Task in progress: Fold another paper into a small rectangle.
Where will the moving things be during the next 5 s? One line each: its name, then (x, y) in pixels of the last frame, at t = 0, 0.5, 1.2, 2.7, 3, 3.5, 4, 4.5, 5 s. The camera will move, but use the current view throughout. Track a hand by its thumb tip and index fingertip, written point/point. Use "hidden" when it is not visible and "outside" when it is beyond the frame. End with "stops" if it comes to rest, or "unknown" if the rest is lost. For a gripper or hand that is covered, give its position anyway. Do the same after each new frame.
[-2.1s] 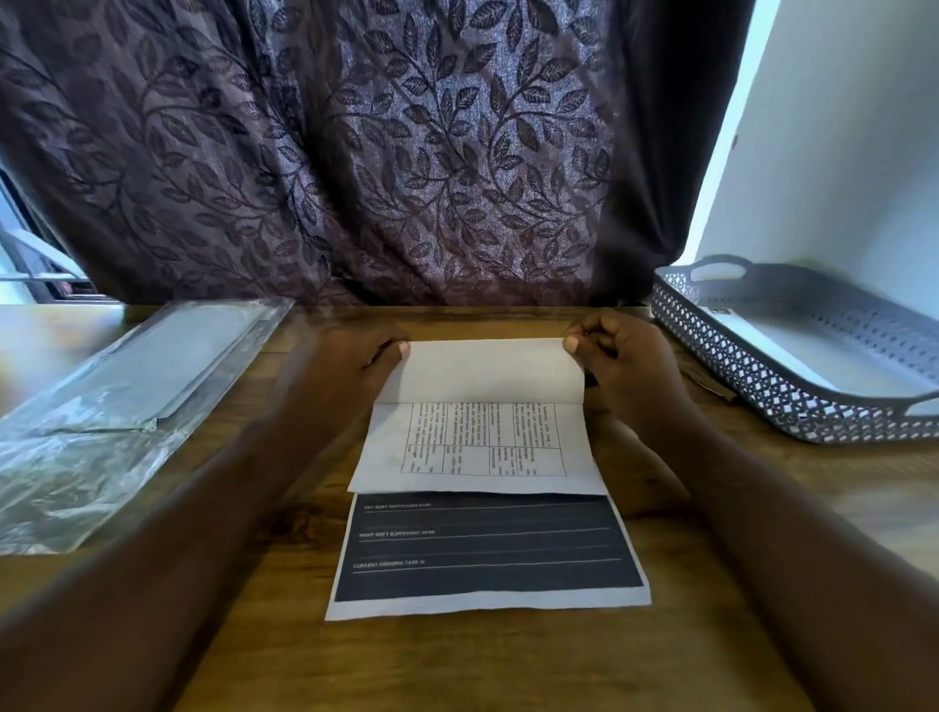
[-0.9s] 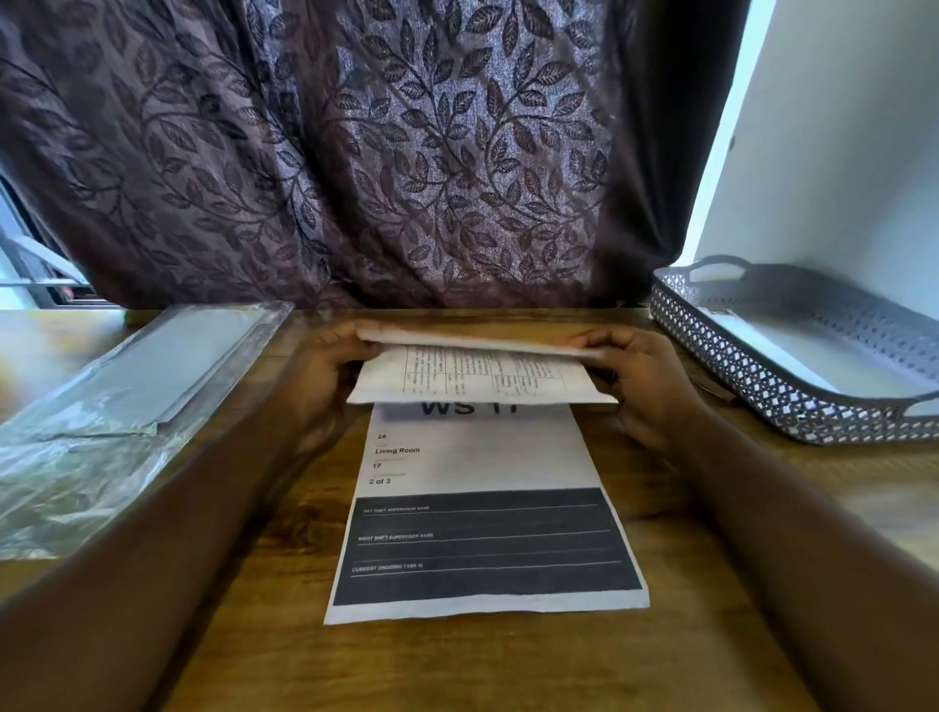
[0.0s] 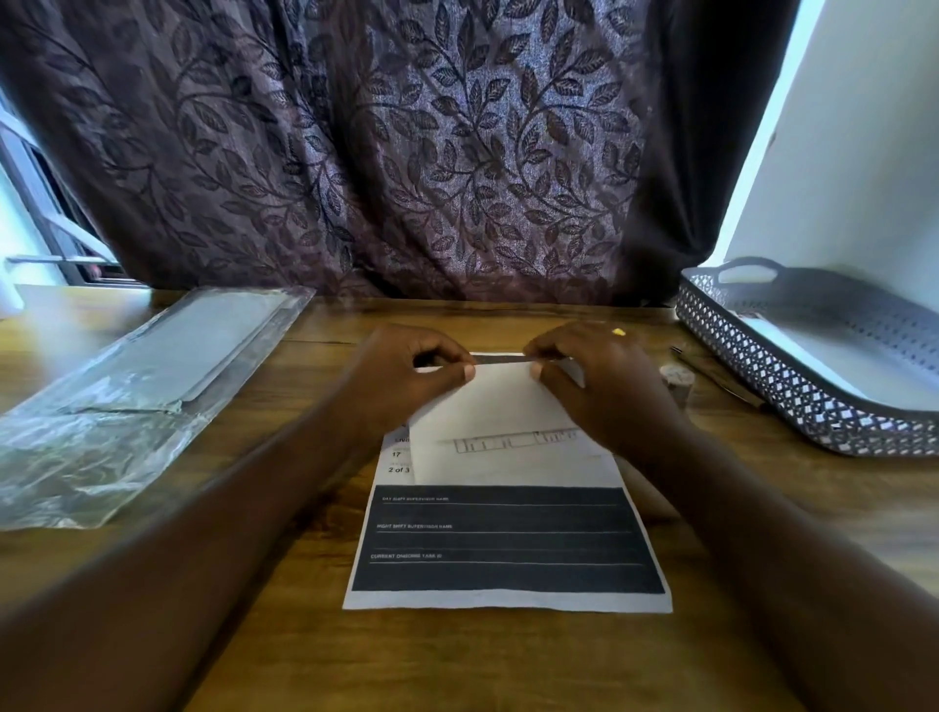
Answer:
white printed paper, folded: (502, 420) (505, 425) (484, 412) (493, 386) (500, 384) (490, 333) (506, 324) (537, 311) (577, 325)
left hand: (469, 368)/(471, 367) (454, 378)/(459, 376) (425, 368)/(427, 371) (418, 339)/(412, 342) (425, 324)/(402, 340) (408, 322)/(425, 316) (414, 305)/(441, 324) (462, 340)/(466, 325) (498, 350)/(500, 323)
right hand: (533, 364)/(528, 354) (544, 370)/(550, 390) (572, 359)/(574, 364) (593, 337)/(593, 352) (600, 333)/(598, 348) (609, 332)/(585, 327) (578, 341)/(569, 334) (594, 315)/(580, 307) (541, 332)/(526, 319)

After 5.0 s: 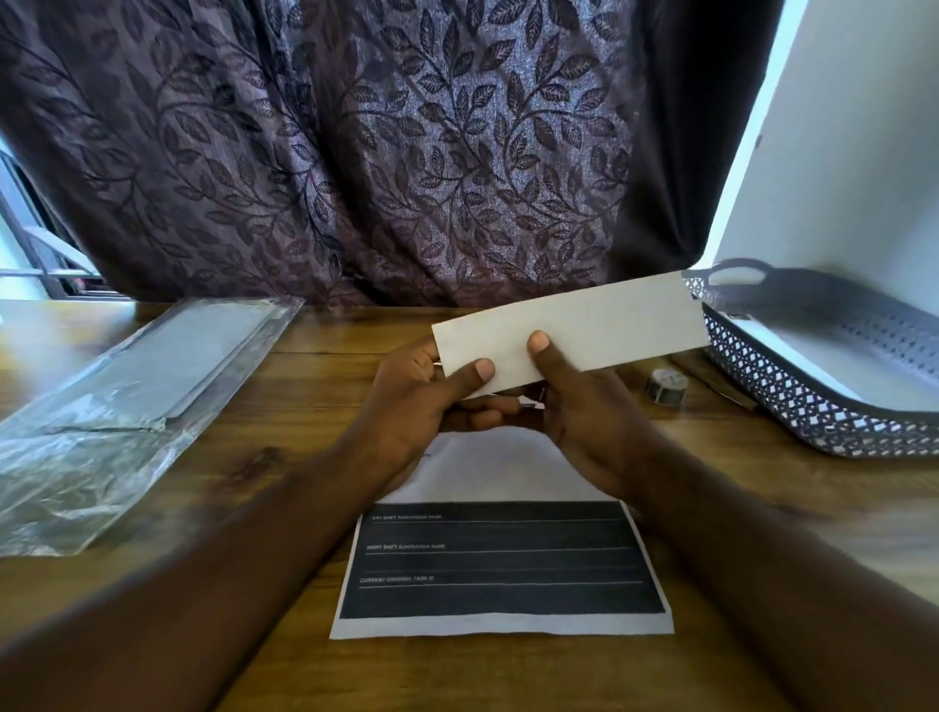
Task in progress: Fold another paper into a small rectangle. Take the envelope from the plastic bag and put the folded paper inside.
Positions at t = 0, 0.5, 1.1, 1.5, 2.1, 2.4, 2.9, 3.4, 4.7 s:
white printed paper, folded: (569, 332) (538, 332) (462, 310) (399, 323) (454, 331) (476, 332) (477, 337) (480, 348) (583, 374)
left hand: (490, 359)/(491, 332) (472, 352)/(478, 332) (425, 318)/(448, 309) (459, 336)/(457, 318) (349, 289)/(380, 294) (347, 294)/(395, 305) (385, 319)/(399, 313) (381, 318)/(398, 318) (438, 357)/(456, 364)
right hand: (533, 340)/(518, 327) (616, 304)/(598, 302) (558, 341)/(539, 344) (513, 359)/(491, 348) (548, 351)/(526, 343) (567, 353)/(550, 345) (570, 352)/(563, 356) (571, 364)/(578, 373) (693, 390)/(687, 391)

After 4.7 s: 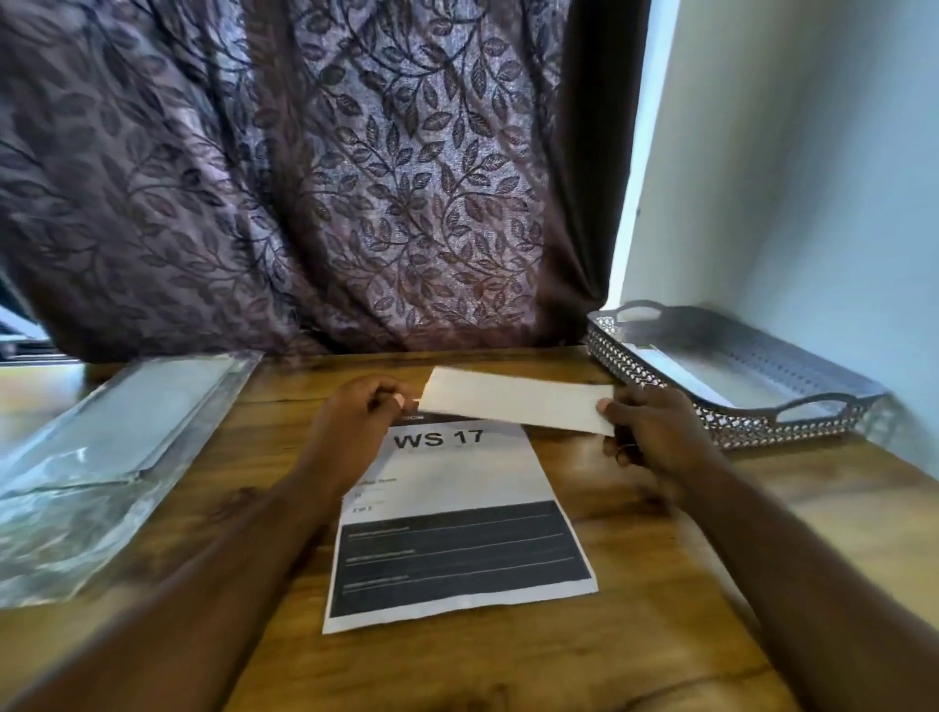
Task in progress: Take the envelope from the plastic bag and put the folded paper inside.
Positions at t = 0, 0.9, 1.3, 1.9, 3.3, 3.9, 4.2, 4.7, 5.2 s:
white printed paper, folded: (516, 399) (533, 462) stops
white envelope with yellow flap strip: hidden hidden hidden (74, 429) outside outside (75, 296) (304, 436) (334, 499)
left hand: (398, 395)/(413, 399) (86, 522)/(133, 489) outside outside outside outside outside/(3, 353) (273, 410)/(291, 384) (332, 450)/(346, 429)
right hand: (602, 406)/(598, 408) (184, 502)/(187, 498) outside (23, 513)/(32, 491) outside outside (67, 104)/(112, 95) (205, 514)/(261, 448) (458, 400)/(453, 368)

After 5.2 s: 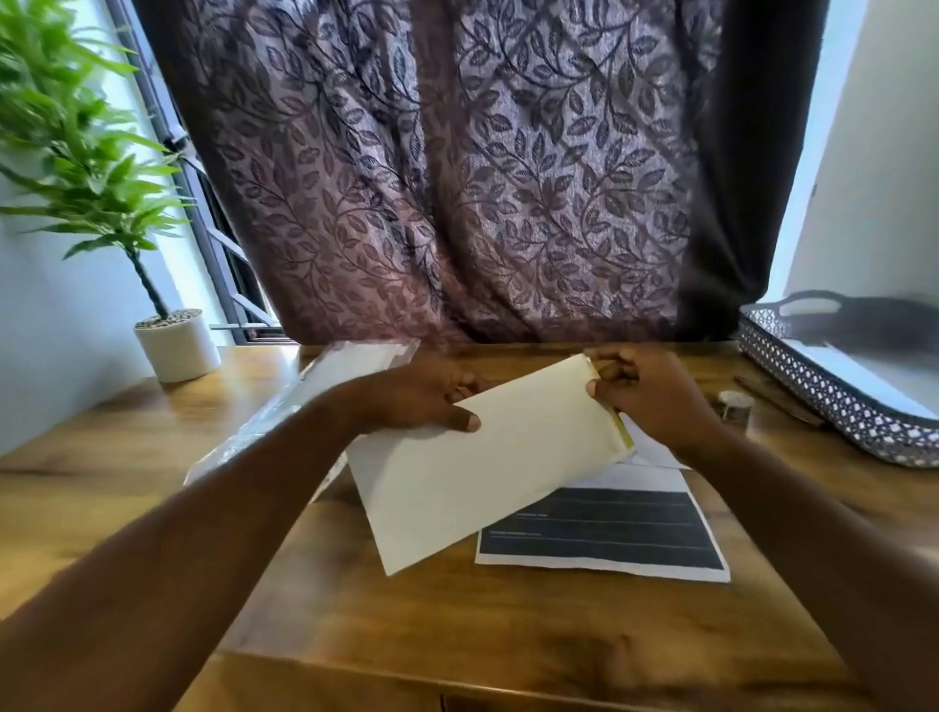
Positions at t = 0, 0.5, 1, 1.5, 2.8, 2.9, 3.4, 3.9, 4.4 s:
white envelope with yellow flap strip: (481, 462) (509, 448) (533, 462) (524, 457) (534, 465) (529, 465) (517, 462) (517, 461) (516, 399)
left hand: (481, 422)/(492, 406) (441, 406)/(454, 409) (566, 383)/(565, 395) (554, 384)/(556, 391) (569, 383)/(576, 386) (566, 380)/(572, 383) (552, 371)/(553, 372) (568, 371)/(565, 380) (591, 461)/(572, 328)
right hand: (590, 388)/(586, 359) (616, 398)/(609, 385) (610, 407)/(611, 369) (602, 433)/(599, 364) (614, 379)/(637, 389) (611, 379)/(624, 394) (593, 396)/(599, 381) (580, 402)/(556, 408) (613, 354)/(576, 369)

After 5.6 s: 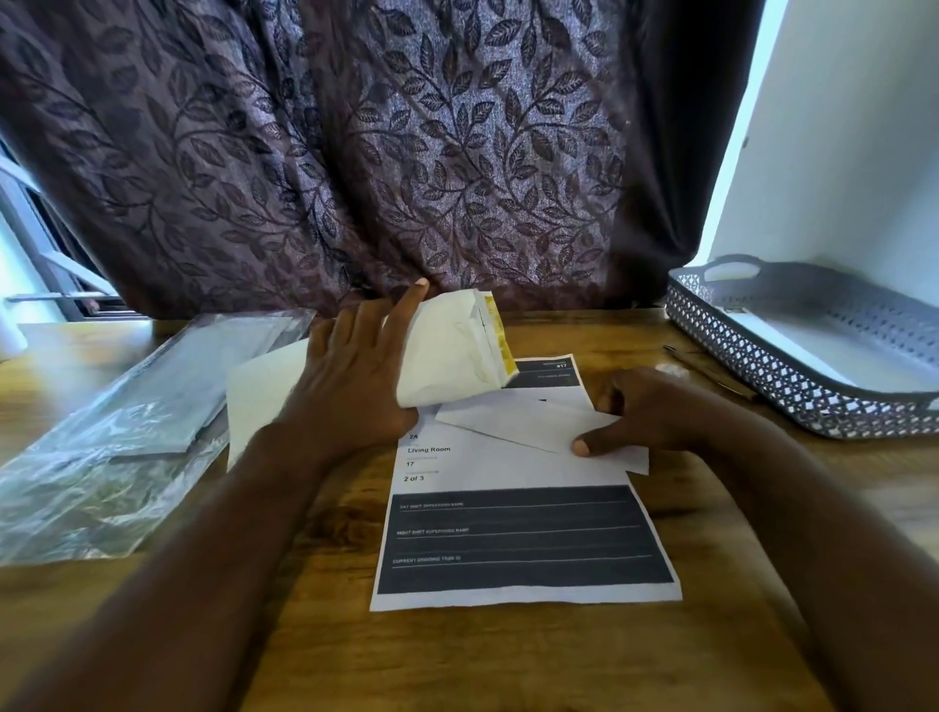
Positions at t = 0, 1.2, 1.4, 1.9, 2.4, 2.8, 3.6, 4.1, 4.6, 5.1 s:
white printed paper, folded: (540, 427) (557, 344) (542, 338) hidden hidden hidden hidden hidden hidden hidden
white envelope with yellow flap strip: (411, 367) (421, 367) (429, 368) (444, 373) (449, 379) (451, 381) (454, 391) (459, 404) (505, 486) (473, 515)
left hand: (423, 413)/(410, 290) (445, 411)/(425, 324) (462, 413)/(438, 324) (477, 413)/(452, 326) (466, 423)/(457, 332) (482, 428)/(461, 325) (437, 337)/(406, 303) (420, 363)/(419, 334) (497, 383)/(507, 372) (488, 386)/(486, 368)
right hand: (571, 446)/(598, 413) (624, 318)/(615, 296) (584, 349)/(579, 311) (542, 361)/(540, 352) (560, 376)/(518, 362) (581, 320)/(566, 342) (556, 359)/(560, 341) (575, 357)/(578, 351) (567, 361)/(560, 350) (543, 373)/(533, 368)

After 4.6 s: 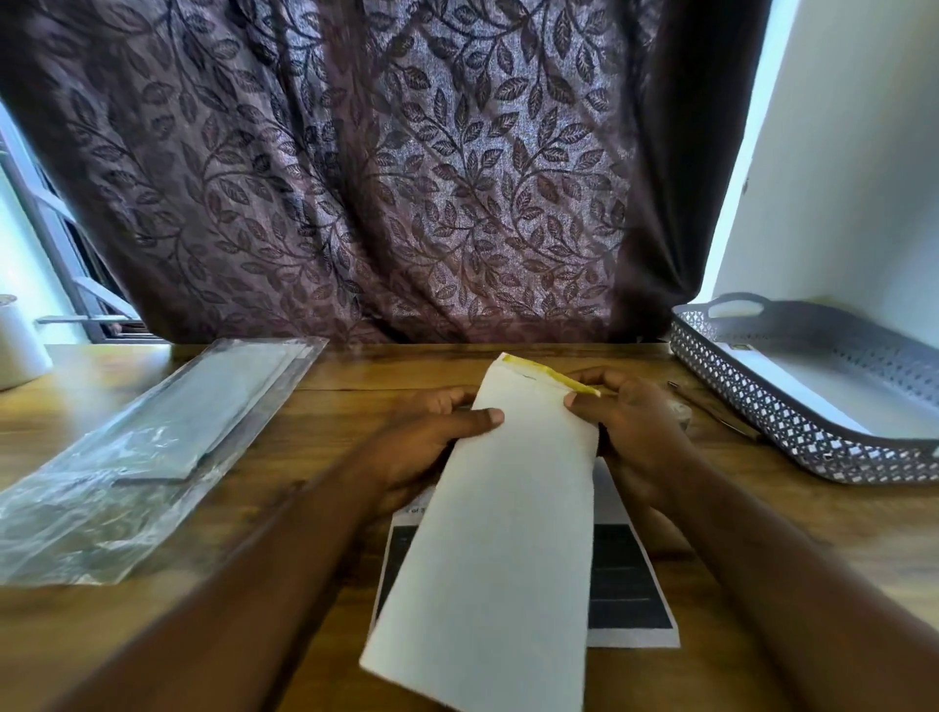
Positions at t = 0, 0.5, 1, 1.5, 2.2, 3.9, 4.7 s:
white envelope with yellow flap strip: (506, 521) (474, 550) (484, 554) (484, 570) (493, 555) (542, 425) (516, 522)
left hand: (500, 419)/(511, 407) (491, 420)/(491, 402) (509, 433)/(507, 412) (513, 426)/(509, 438) (491, 427)/(500, 408) (518, 422)/(536, 445) (466, 425)/(440, 380)
right hand: (570, 397)/(563, 386) (546, 409)/(537, 404) (533, 404)/(531, 435) (514, 438)/(523, 437) (529, 440)/(525, 441) (580, 358)/(556, 357) (537, 434)/(551, 436)

